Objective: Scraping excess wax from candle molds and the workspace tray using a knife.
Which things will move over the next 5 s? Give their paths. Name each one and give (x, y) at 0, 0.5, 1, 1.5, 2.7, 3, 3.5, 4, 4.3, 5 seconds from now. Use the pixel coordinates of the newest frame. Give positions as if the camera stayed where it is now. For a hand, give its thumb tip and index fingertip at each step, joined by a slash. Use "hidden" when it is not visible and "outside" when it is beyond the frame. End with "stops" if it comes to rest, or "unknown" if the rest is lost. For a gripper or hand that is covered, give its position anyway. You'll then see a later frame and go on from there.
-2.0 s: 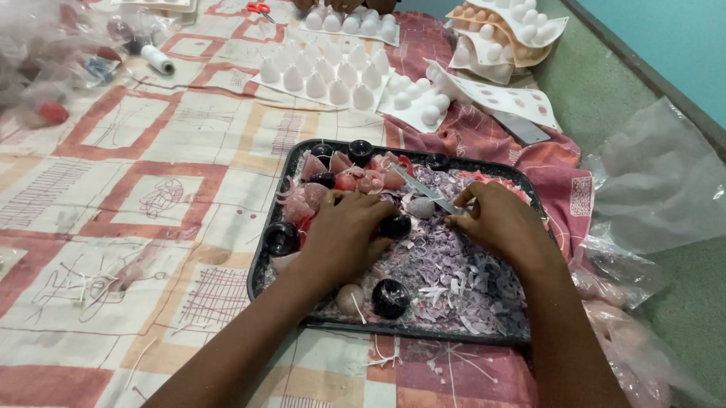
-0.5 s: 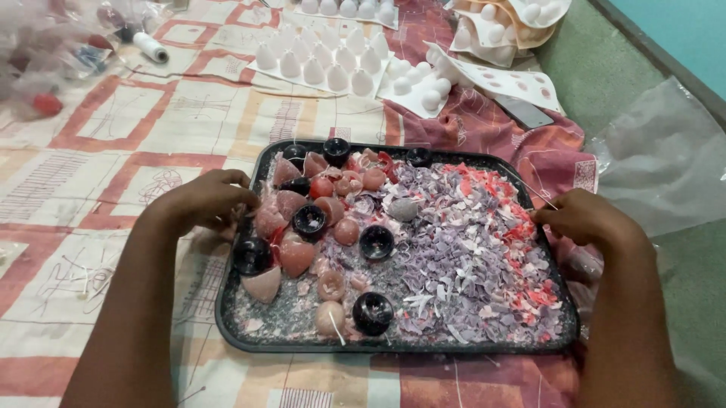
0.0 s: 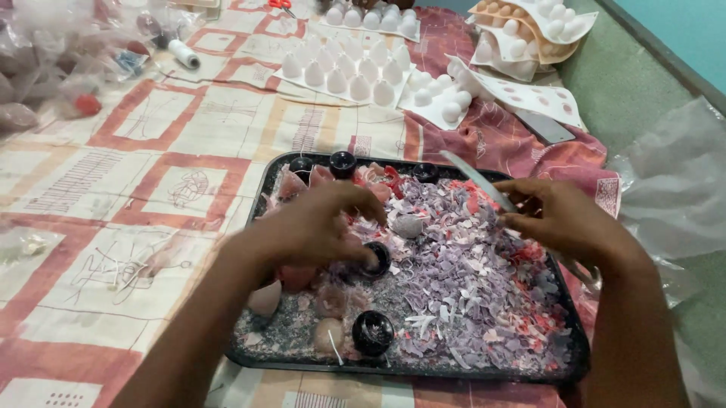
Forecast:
metal table knife: (510, 207) (434, 182) (410, 183) (402, 130) (386, 157) (372, 166) (371, 167) (355, 173) (346, 180) (368, 163)
round black candle: (373, 260) (380, 216) (378, 197) (367, 184) (372, 168) (381, 180) (381, 176) (380, 175) (379, 165) (384, 173)
left hand: (370, 264)/(380, 220) (388, 237)/(393, 204) (378, 214)/(374, 190) (368, 190)/(375, 159) (338, 162)/(360, 142) (346, 174)/(369, 160) (343, 173)/(371, 162) (339, 172)/(363, 177) (337, 177)/(370, 155) (343, 178)/(373, 158)
right hand: (496, 217)/(498, 192) (443, 192)/(431, 181) (419, 191)/(413, 179) (411, 149)/(393, 135) (366, 197)/(375, 129) (353, 213)/(358, 143) (348, 204)/(354, 139) (348, 201)/(343, 153) (351, 200)/(341, 162) (349, 201)/(356, 139)

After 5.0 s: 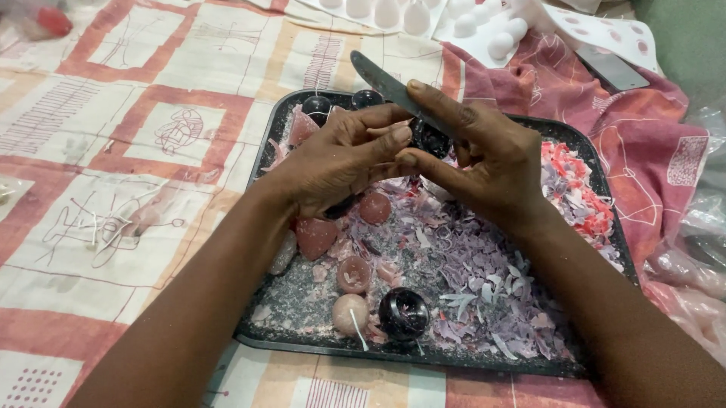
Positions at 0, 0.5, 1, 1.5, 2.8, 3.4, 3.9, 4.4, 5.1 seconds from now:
metal table knife: (433, 118) (453, 105) (430, 117) (453, 105) (454, 106) (427, 119) (436, 117) (445, 115) (405, 133)
left hand: (405, 135)/(432, 115) (409, 132)/(429, 103) (404, 127)/(430, 115) (413, 135)/(425, 96) (408, 135)/(425, 97) (405, 134)/(412, 113) (410, 140)/(423, 104) (405, 129)/(426, 108) (406, 137)/(431, 112)
right hand: (405, 164)/(422, 88) (412, 164)/(443, 76) (408, 155)/(420, 86) (413, 157)/(442, 75) (405, 158)/(446, 78) (412, 150)/(419, 96) (413, 158)/(425, 101) (408, 160)/(432, 80) (403, 168)/(402, 121)

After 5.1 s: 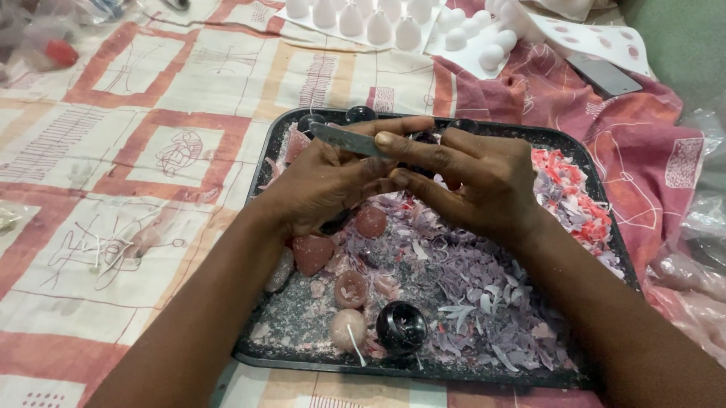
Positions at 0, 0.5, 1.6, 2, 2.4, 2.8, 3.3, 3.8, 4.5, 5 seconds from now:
metal table knife: (392, 152) (432, 124) (387, 166) (432, 129) (419, 136) (411, 140) (429, 128) (427, 124) (416, 137) (426, 120)
round black candle: (421, 150) (413, 149) (419, 146) (408, 149) (416, 155) (408, 158) (413, 156) (412, 151) (413, 155) (413, 145)
left hand: (392, 157)/(417, 131) (391, 153)/(411, 122) (396, 160)/(424, 133) (395, 154)/(410, 128) (394, 156)/(412, 131) (393, 161)/(411, 143) (395, 159)/(412, 130) (391, 156)/(400, 119) (387, 148)/(414, 139) (391, 143)/(415, 114)
right hand: (392, 186)/(389, 141) (397, 179)/(423, 95) (393, 182)/(387, 141) (396, 183)/(418, 98) (396, 179)/(410, 109) (391, 186)/(398, 133) (389, 185)/(415, 100) (391, 182)/(412, 107) (392, 178)/(404, 106) (391, 178)/(418, 100)

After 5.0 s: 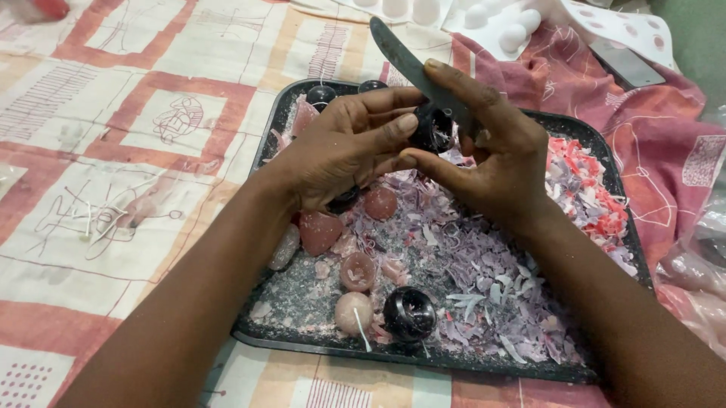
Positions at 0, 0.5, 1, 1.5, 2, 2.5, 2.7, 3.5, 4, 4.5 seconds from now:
metal table knife: (449, 101) (448, 111) (452, 106) (431, 118) (418, 121) (464, 107) (490, 82) (471, 115) (473, 110) (461, 118)
round black candle: (432, 128) (436, 137) (432, 132) (434, 143) (430, 146) (420, 123) (422, 122) (427, 121) (420, 115) (426, 134)
left hand: (411, 123)/(435, 96) (407, 131)/(429, 109) (411, 119)/(441, 103) (410, 126)/(437, 129) (406, 128)/(424, 144) (413, 142)/(423, 103) (418, 141)/(430, 94) (411, 132)/(428, 97) (408, 118)/(409, 82) (420, 157)/(420, 116)
right hand: (407, 162)/(443, 78) (409, 166)/(438, 83) (406, 167)/(440, 73) (404, 170)/(423, 94) (399, 172)/(407, 101) (423, 153)/(455, 85) (500, 89)/(494, 79) (421, 166)/(470, 139) (431, 143)/(483, 138) (418, 174)/(471, 139)

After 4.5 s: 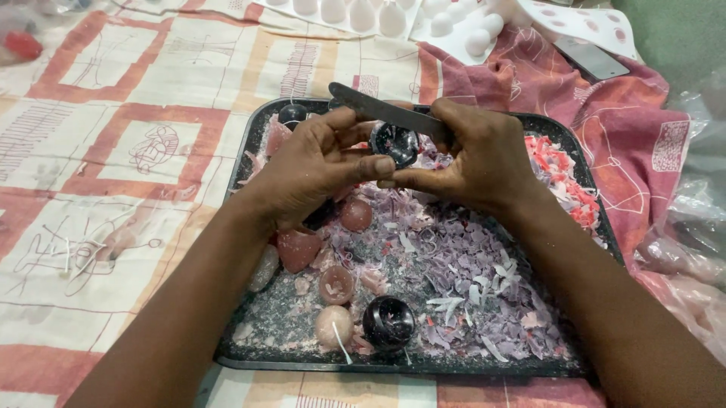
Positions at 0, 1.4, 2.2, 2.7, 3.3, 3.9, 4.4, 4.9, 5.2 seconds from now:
metal table knife: (429, 126) (428, 126) (414, 110) (415, 99) (433, 96) (415, 129) (415, 144) stops
round black candle: (394, 144) (368, 134) (373, 134) (390, 136) (377, 136) (390, 153) (397, 170) (394, 163) (394, 159)
left hand: (387, 167)/(388, 127) (379, 159)/(370, 104) (387, 147)/(380, 117) (399, 157)/(396, 116) (376, 157)/(377, 113) (382, 178)/(384, 142) (383, 195)/(394, 156) (382, 194)/(391, 168) (379, 189)/(383, 171)
right hand: (391, 182)/(441, 145) (412, 152)/(425, 146) (418, 113)/(442, 128) (426, 111)/(427, 103) (440, 105)/(426, 70) (396, 189)/(440, 144) (396, 208)/(435, 155) (394, 202)/(433, 155) (393, 198)/(437, 155)

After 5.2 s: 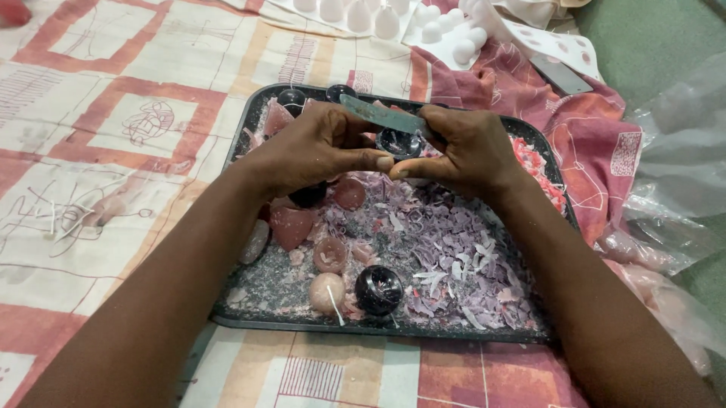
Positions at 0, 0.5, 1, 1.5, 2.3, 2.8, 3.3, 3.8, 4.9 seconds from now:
metal table knife: (417, 125) (423, 119) (421, 116) (421, 116) (433, 113) (452, 63) (437, 112) (447, 100) (435, 89)
round black candle: (400, 142) (401, 136) (398, 131) (400, 127) (395, 125) (378, 122) (386, 129) (387, 123) (388, 117)
left hand: (385, 170)/(388, 154) (384, 159)/(394, 140) (387, 156)/(391, 135) (385, 152)/(392, 128) (391, 152)/(406, 101) (385, 145)/(384, 99) (385, 138)/(381, 100) (384, 132)/(385, 100) (388, 140)/(396, 92)
right hand: (396, 181)/(438, 142) (397, 173)/(438, 140) (399, 164)/(439, 135) (400, 160)/(429, 133) (398, 157)/(450, 133) (456, 71)/(457, 67) (402, 159)/(416, 110) (420, 108)/(432, 106) (421, 104)/(431, 116)

